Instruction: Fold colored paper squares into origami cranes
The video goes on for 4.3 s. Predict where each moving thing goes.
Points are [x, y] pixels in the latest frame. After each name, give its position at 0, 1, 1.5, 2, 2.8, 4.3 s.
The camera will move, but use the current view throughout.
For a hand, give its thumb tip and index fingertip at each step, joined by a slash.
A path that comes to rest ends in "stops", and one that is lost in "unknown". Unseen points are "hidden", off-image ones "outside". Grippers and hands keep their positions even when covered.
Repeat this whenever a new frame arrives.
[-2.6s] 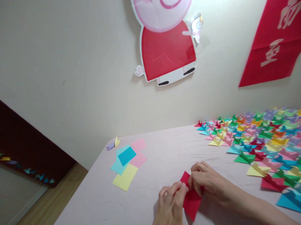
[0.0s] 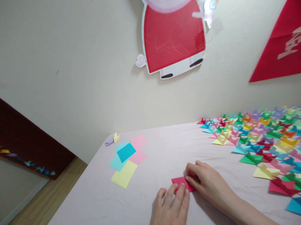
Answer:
red paper square: [183, 184] [186, 183] [185, 185] [182, 182] [183, 167] [187, 172]
left hand: [183, 203]/[187, 192] [198, 224]/[186, 196] [192, 224]/[174, 197] [181, 189]/[179, 177] [181, 160]/[173, 153] [182, 167]/[184, 170]
right hand: [189, 176]/[188, 180] [195, 188]/[185, 177] [207, 192]/[188, 174] [195, 185]/[186, 179] [194, 168]/[189, 167] [191, 167]/[189, 165]

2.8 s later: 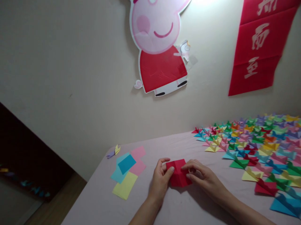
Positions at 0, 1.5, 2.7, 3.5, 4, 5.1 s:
red paper square: [178, 173] [182, 178] [186, 169] [184, 177] [181, 174] [188, 187]
left hand: [175, 166]/[170, 161] [178, 174]/[179, 176] [178, 172]/[183, 174] [179, 173]/[180, 178] [183, 176]/[182, 178] [188, 203]/[186, 189]

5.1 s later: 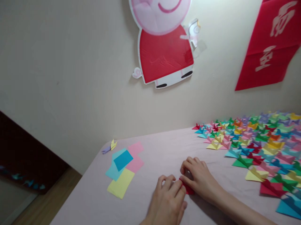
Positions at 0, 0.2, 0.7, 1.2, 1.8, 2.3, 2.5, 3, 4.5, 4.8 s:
red paper square: [188, 186] [186, 186] [188, 187] [182, 178] [182, 184] stops
left hand: [188, 204]/[186, 189] [189, 203]/[186, 190] [189, 207]/[186, 188] [186, 206]/[181, 177] [185, 210]/[180, 181] [182, 208]/[181, 184] [180, 204]/[182, 184] [181, 203]/[182, 195] [187, 201]/[183, 192] [187, 203]/[184, 193]
right hand: [184, 175]/[183, 176] [183, 175]/[181, 175] [189, 178]/[187, 174] [198, 192]/[184, 178] [191, 185]/[181, 182] [186, 187]/[185, 194] [186, 186]/[186, 193] [184, 182]/[188, 190] [184, 183]/[186, 188] [186, 181]/[184, 186]

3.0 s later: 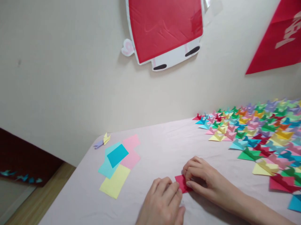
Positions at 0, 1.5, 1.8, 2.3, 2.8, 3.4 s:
left hand: [183, 203]/[183, 193] [190, 202]/[185, 190] [189, 203]/[186, 191] [188, 206]/[186, 191] [189, 206]/[184, 192] [182, 203]/[179, 188]
right hand: [186, 180]/[190, 188] [185, 179]/[188, 185] [187, 177]/[186, 183] [189, 182]/[183, 181] [192, 178]/[183, 177] [189, 185]/[187, 192]

